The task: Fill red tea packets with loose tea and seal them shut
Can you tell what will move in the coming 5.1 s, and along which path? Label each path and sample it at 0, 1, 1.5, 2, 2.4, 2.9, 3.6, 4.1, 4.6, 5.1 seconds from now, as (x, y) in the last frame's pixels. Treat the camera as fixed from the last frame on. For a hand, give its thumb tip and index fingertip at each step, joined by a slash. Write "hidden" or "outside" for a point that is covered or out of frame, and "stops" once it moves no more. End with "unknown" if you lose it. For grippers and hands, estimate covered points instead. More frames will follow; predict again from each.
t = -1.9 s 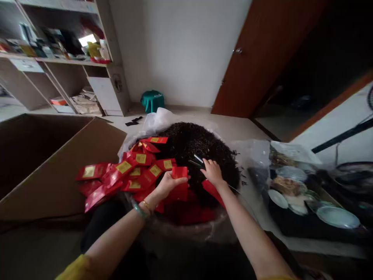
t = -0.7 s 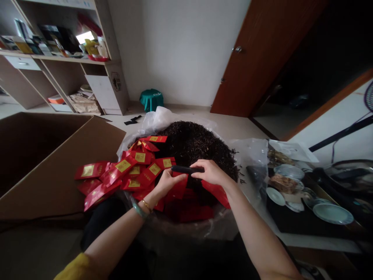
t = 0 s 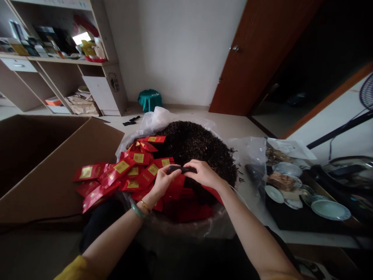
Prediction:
black handheld heat sealer: (184, 169) (195, 163) (194, 166) (189, 168) (193, 163) (204, 163) stops
red tea packet: (175, 185) (181, 180) (181, 182) (181, 187) (178, 184) (180, 183) (171, 165) (165, 162) stops
red tea packet: (213, 192) (213, 192) (213, 192) (213, 192) (213, 192) (213, 192) (213, 192) (210, 192) (205, 183) (178, 168)
left hand: (181, 170)/(180, 168) (174, 164)/(175, 174) (185, 174)/(181, 171) (187, 183)/(184, 179) (182, 170)/(182, 172) (177, 167)/(176, 175) (166, 158)/(164, 166) (162, 160)/(156, 154) (176, 167)/(173, 164) (181, 170)/(178, 160)
right hand: (185, 173)/(182, 170) (192, 167)/(190, 161) (194, 170)/(191, 166) (189, 173)/(187, 168) (191, 167)/(189, 160) (196, 160)/(195, 158) (193, 163)/(194, 166) (206, 181)/(201, 174) (202, 171)/(195, 167) (186, 174)/(179, 170)

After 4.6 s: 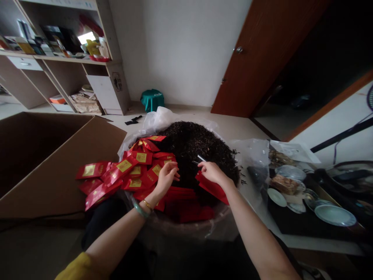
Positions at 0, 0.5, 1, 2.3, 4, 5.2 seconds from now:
red tea packet: (208, 184) (183, 168) (184, 171) (185, 174) (179, 174) (180, 177)
left hand: (178, 167)/(176, 164) (183, 170)/(180, 160) (185, 172)/(186, 170) (183, 180)/(182, 166) (180, 177)/(180, 165) (182, 183)/(180, 171)
right hand: (205, 172)/(197, 168) (189, 174)/(181, 170) (191, 164)/(185, 154) (182, 178)/(182, 178) (189, 190)/(181, 179) (190, 167)/(189, 164)

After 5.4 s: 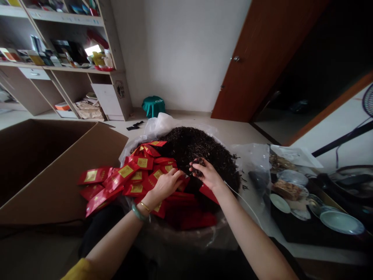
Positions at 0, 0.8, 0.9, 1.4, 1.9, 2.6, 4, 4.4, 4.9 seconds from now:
red tea packet: (182, 183) (181, 184) (181, 183) (178, 182) (174, 181) (176, 182) (176, 183) (179, 184) (179, 180)
handful of loose tea leaves: (197, 167) (187, 171) (188, 172) (183, 170) hidden hidden hidden hidden hidden
left hand: (181, 180)/(182, 175) (180, 176)/(183, 177) (179, 176)/(182, 175) (176, 175)/(179, 176) (172, 176)/(173, 176) (175, 177)/(178, 178) (172, 181)/(179, 181) (175, 181)/(183, 181) (178, 179)/(187, 179)
right hand: (192, 165)/(195, 162) (186, 175)/(182, 169) (185, 174)/(183, 167) (184, 175)/(177, 169) (177, 176)/(175, 180) (185, 188)/(183, 187) unknown

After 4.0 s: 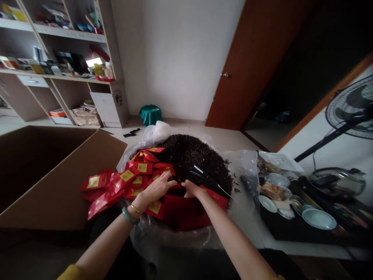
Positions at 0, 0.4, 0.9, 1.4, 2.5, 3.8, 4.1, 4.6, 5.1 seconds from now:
red tea packet: (175, 186) (178, 187) (178, 184) (178, 184) (177, 182) (174, 177) (173, 178) (173, 181) (171, 181)
left hand: (171, 184)/(177, 184) (174, 185)/(181, 185) (176, 182)/(185, 183) (177, 182)/(179, 182) (176, 183)/(178, 173) (178, 183)/(176, 179) (180, 184)/(176, 181) (174, 171)/(173, 172) (172, 171)/(169, 173)

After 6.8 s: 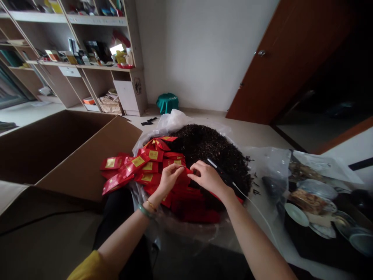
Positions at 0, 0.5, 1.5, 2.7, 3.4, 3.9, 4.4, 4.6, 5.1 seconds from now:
black handheld heat sealer: (220, 172) (220, 172) (220, 172) (211, 171) (205, 172) (189, 168) (189, 166) (191, 167) (191, 168)
left hand: (185, 168)/(184, 169) (184, 168)/(183, 169) (186, 168)/(180, 176) (190, 176)/(190, 173) stops
right hand: (188, 175)/(190, 175) (189, 170)/(190, 164) (188, 168)/(189, 170) (205, 168)/(203, 161) (206, 175)/(204, 167) (190, 174)/(186, 165) (190, 170)/(187, 164) (192, 173)/(189, 163) (193, 172)/(189, 166)

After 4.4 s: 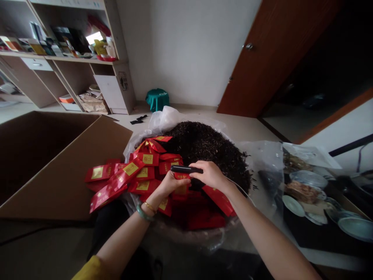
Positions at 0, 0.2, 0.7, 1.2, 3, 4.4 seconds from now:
black handheld heat sealer: (188, 170) (192, 170) (191, 172) (190, 172) (204, 179) (218, 180)
red tea packet: (220, 201) (220, 201) (220, 201) (220, 201) (220, 201) (200, 177)
left hand: (192, 181)/(190, 176) (191, 181)/(190, 174) (192, 182)/(190, 177) (191, 178)/(189, 176) (145, 152)/(141, 149) (196, 176)/(193, 170)
right hand: (190, 174)/(186, 168) (193, 177)/(189, 167) (193, 176)/(189, 170) (193, 176)/(188, 169) (203, 172)/(198, 169) (207, 181)/(203, 172)

